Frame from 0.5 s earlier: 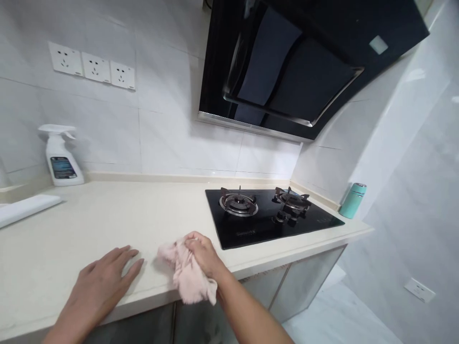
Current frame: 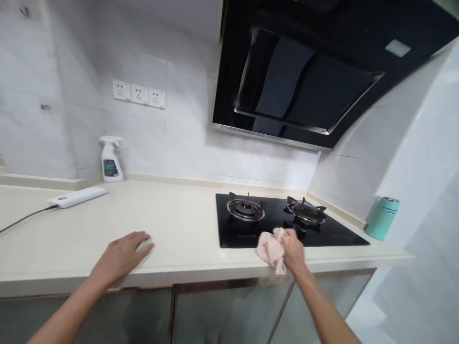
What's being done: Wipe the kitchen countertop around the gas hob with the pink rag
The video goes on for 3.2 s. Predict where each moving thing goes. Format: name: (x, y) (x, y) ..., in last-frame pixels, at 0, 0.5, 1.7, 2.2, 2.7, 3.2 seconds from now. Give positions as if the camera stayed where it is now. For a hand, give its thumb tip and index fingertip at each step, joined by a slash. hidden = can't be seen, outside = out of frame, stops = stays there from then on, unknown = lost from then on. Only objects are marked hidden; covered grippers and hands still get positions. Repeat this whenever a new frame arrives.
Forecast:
pink rag: (273, 249) (266, 252) (196, 343) (181, 284) (201, 243) (168, 235)
left hand: (150, 244)/(150, 239) (153, 239)/(149, 238) (179, 326)/(156, 327) (182, 234)/(165, 232) (209, 237)/(197, 227) (179, 236)/(169, 226)
right hand: (280, 230)/(281, 232) (280, 239)/(276, 235) (222, 292)/(213, 293) (259, 246)/(253, 246) (253, 244)/(252, 234) (259, 247)/(256, 237)

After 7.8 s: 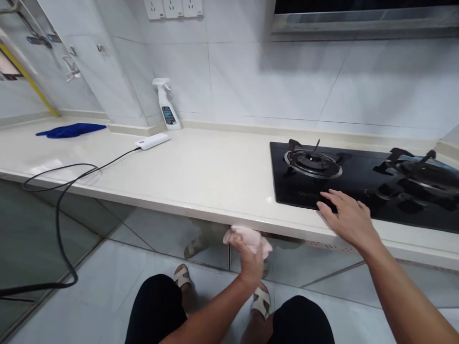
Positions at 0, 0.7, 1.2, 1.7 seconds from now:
pink rag: (247, 240) (264, 295) (245, 186) (236, 181)
left hand: (270, 249)/(261, 232) (258, 294)/(267, 259) (207, 175)/(206, 170) (185, 180)/(184, 176)
right hand: (321, 203)/(320, 196) (320, 203)/(318, 195) (319, 203)/(317, 194) (200, 189)/(214, 175)

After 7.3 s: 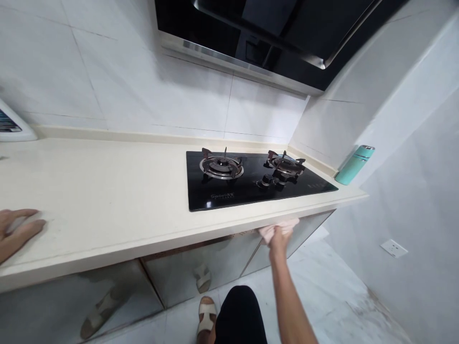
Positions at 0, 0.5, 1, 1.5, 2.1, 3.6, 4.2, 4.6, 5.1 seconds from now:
pink rag: (277, 229) (215, 251) (248, 244) (168, 263) (254, 244) (162, 316) (202, 258) (287, 231) (255, 248)
right hand: (277, 220)/(283, 215) (220, 249)/(232, 239) (238, 241)/(248, 227) (164, 276)/(157, 256) (247, 238)/(268, 228) (169, 316)/(159, 299) (208, 260)/(205, 244) (291, 230)/(292, 224) unknown

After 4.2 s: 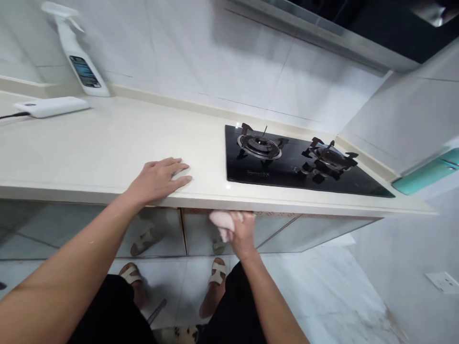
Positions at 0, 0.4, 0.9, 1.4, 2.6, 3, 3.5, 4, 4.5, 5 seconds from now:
pink rag: (226, 223) (312, 222) (274, 229) (237, 236) (184, 254) (244, 244) (191, 230) (221, 246) (270, 197) (237, 190)
right hand: (231, 226)/(230, 212) (317, 222)/(320, 217) unknown

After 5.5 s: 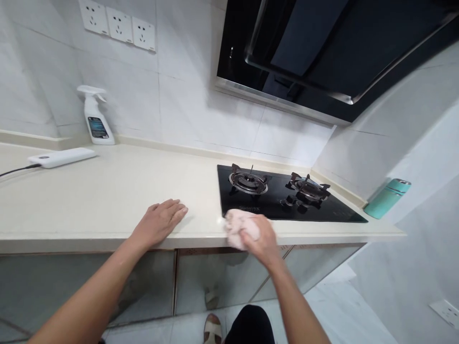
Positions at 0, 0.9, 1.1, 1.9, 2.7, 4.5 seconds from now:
pink rag: (240, 228) (183, 236) (205, 237) (188, 241) (204, 237) (43, 253)
left hand: (183, 212)/(187, 210) (178, 213)/(181, 202) (199, 243)/(200, 224) (185, 231)/(191, 220) (225, 233)/(218, 211) (81, 246)/(59, 235)
right hand: (243, 231)/(245, 222) (173, 258)/(186, 215) (235, 209)/(232, 204) (242, 215)/(241, 207) (243, 214)/(241, 207) (248, 217)/(245, 215)

